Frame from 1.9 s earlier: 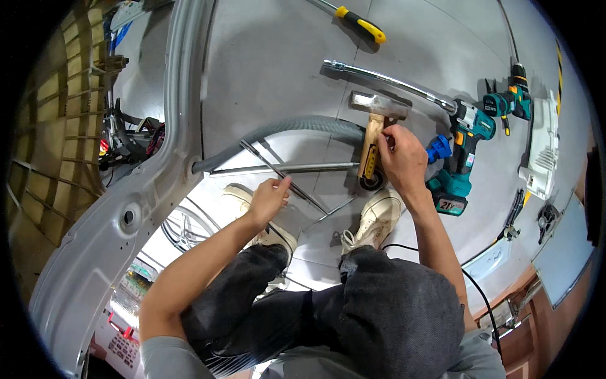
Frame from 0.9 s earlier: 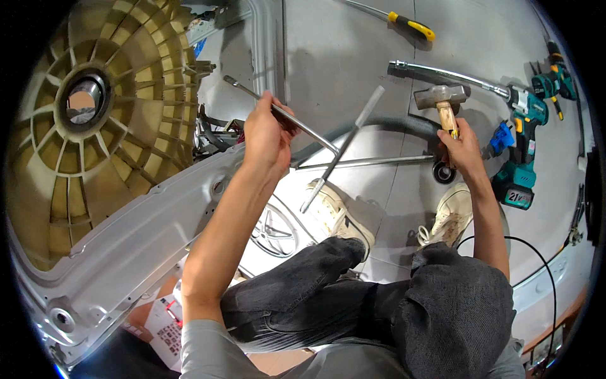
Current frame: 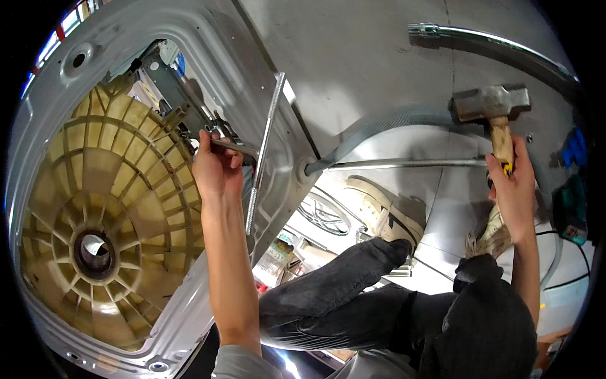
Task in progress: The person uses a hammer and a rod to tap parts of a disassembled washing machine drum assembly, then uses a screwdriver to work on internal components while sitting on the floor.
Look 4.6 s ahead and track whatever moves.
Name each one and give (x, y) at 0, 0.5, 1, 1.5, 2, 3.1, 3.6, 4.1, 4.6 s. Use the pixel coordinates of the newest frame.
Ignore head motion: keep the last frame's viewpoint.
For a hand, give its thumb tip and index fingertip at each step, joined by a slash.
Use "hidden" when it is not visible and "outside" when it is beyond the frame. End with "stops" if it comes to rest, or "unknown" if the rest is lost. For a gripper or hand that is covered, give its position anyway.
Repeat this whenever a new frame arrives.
wooden-handled hammer: (500, 130) (506, 134) (517, 146) (519, 146) (511, 135) (421, 109) (340, 121) (546, 141) (325, 126)
steel T-handle socket wrench: (241, 149) (248, 142) (254, 148) (253, 142) (245, 137) (249, 96) (249, 98) (251, 90) (253, 93)
left hand: (201, 133)/(215, 138) (208, 129)/(219, 135) (209, 128)/(222, 136) (206, 126)/(221, 133) (205, 130)/(217, 135) (204, 118)/(219, 111) (207, 116)/(221, 108) stops
right hand: (492, 158)/(496, 143) (495, 164)/(504, 147) (505, 181)/(511, 169) (508, 182)/(510, 173) (498, 164)/(510, 147) (413, 141)/(419, 135) (350, 132)/(360, 141) (542, 139)/(536, 151) (314, 149)/(328, 150)

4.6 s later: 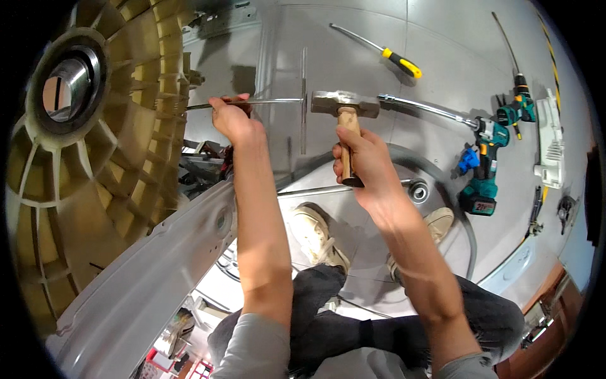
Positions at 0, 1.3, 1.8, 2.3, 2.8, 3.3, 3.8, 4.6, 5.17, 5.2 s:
wooden-handled hammer: (347, 119) (442, 149) (417, 142) (345, 123) (440, 146) (469, 156) (381, 130) (422, 127) (355, 120) (378, 123)
right hand: (343, 127)/(342, 136) (436, 148)/(430, 153) (414, 145)/(410, 146) (345, 133)/(341, 136) (430, 143)/(426, 147) (467, 154)/(463, 155) (381, 139)/(378, 144) (420, 130)/(415, 136) (359, 129)/(357, 135) (374, 130)/(373, 137)

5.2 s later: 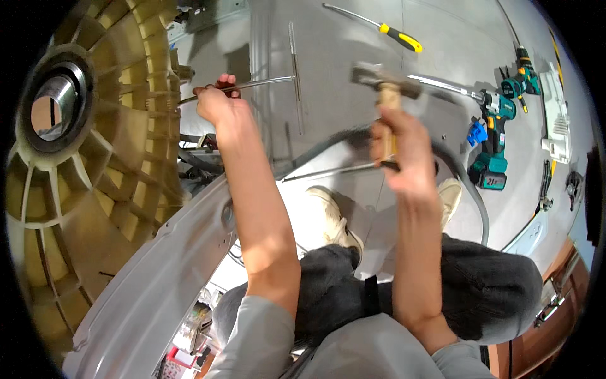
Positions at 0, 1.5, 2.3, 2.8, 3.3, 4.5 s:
wooden-handled hammer: (388, 99) (394, 110) stops
steel T-handle socket wrench: (252, 83) (266, 88) (400, 96) hidden hidden (157, 350)
left hand: (204, 91)/(214, 83) (208, 90)/(224, 85) (367, 65)/(379, 74) unknown
right hand: (385, 106)/(383, 113) (395, 124)/(401, 114) (422, 106)/(412, 110) unknown

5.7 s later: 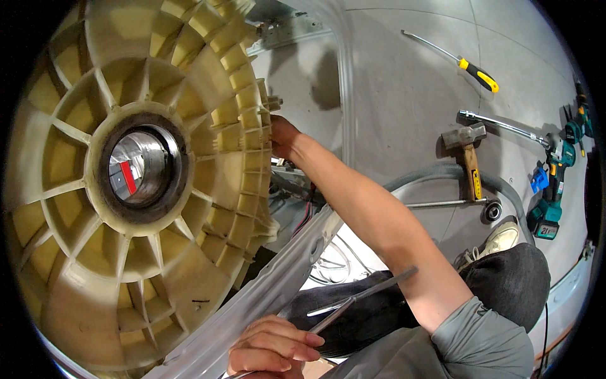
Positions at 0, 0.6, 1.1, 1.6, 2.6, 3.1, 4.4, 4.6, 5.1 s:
steel T-handle socket wrench: (312, 332) (302, 331) (293, 317) (296, 311) (303, 310) (299, 309) (299, 309) (304, 308) (299, 300)
left hand: outside/(287, 361) outside/(274, 363) (219, 377)/(269, 350) (226, 370)/(275, 340) (217, 374)/(274, 345) (213, 371)/(267, 342) (221, 375)/(273, 344) (223, 372)/(275, 345) (232, 358)/(277, 331)
right hand: (249, 118)/(240, 120) (248, 125)/(242, 125) (254, 126)/(248, 124) (253, 124)/(247, 128) (247, 131)/(242, 132) (245, 132)/(241, 132) (244, 121)/(239, 117) (243, 125)/(238, 121) (248, 138)/(247, 130)

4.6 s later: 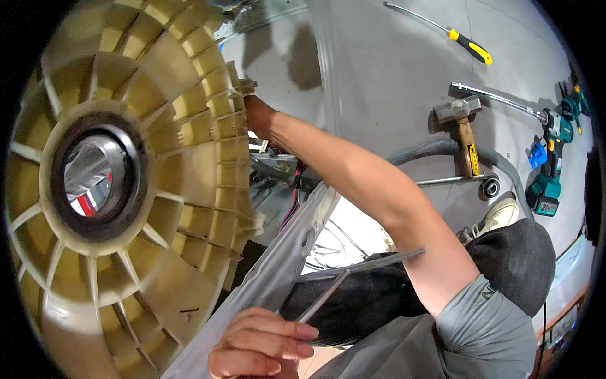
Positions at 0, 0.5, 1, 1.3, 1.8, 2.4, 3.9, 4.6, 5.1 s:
wooden-handled hammer: (464, 127) (464, 127) (464, 127) (464, 127) (464, 127) (464, 127) (465, 130) (529, 155) hidden
steel T-handle socket wrench: (300, 321) (294, 316) (306, 304) (298, 302) (306, 300) (370, 332) (399, 213) (417, 260) (491, 264)
left hand: outside/(273, 365) outside/(273, 351) outside/(278, 343) outside/(269, 341) (223, 368)/(272, 337) outside/(324, 357) (350, 145)/(370, 173) (390, 194)/(408, 234) (455, 183)/(476, 229)
right hand: (220, 112)/(215, 108) (226, 126)/(225, 116) (226, 113)/(223, 106) (222, 117)/(219, 112) (225, 119)/(221, 111) (359, 53)/(363, 63) (464, 145)/(471, 136) (528, 167)/(531, 158) (516, 230)/(544, 172)

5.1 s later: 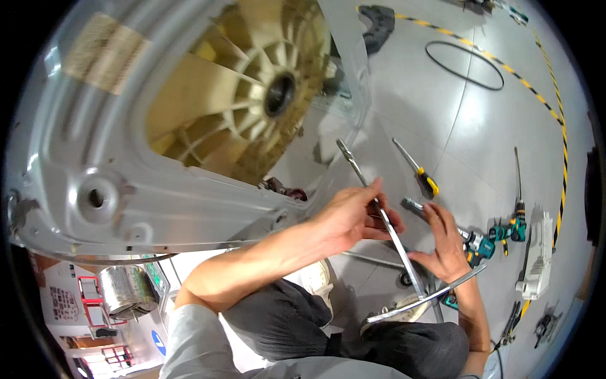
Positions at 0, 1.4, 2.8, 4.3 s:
steel T-handle socket wrench: (391, 232) (469, 90) hidden hidden
cream ribbed plastic washer tub: (246, 95) (246, 95) (246, 95) (283, 102)
left hand: (376, 178)/(382, 203) (228, 88)/(223, 77) unknown
right hand: (413, 251)/(428, 207) (443, 68)/(427, 95) unknown

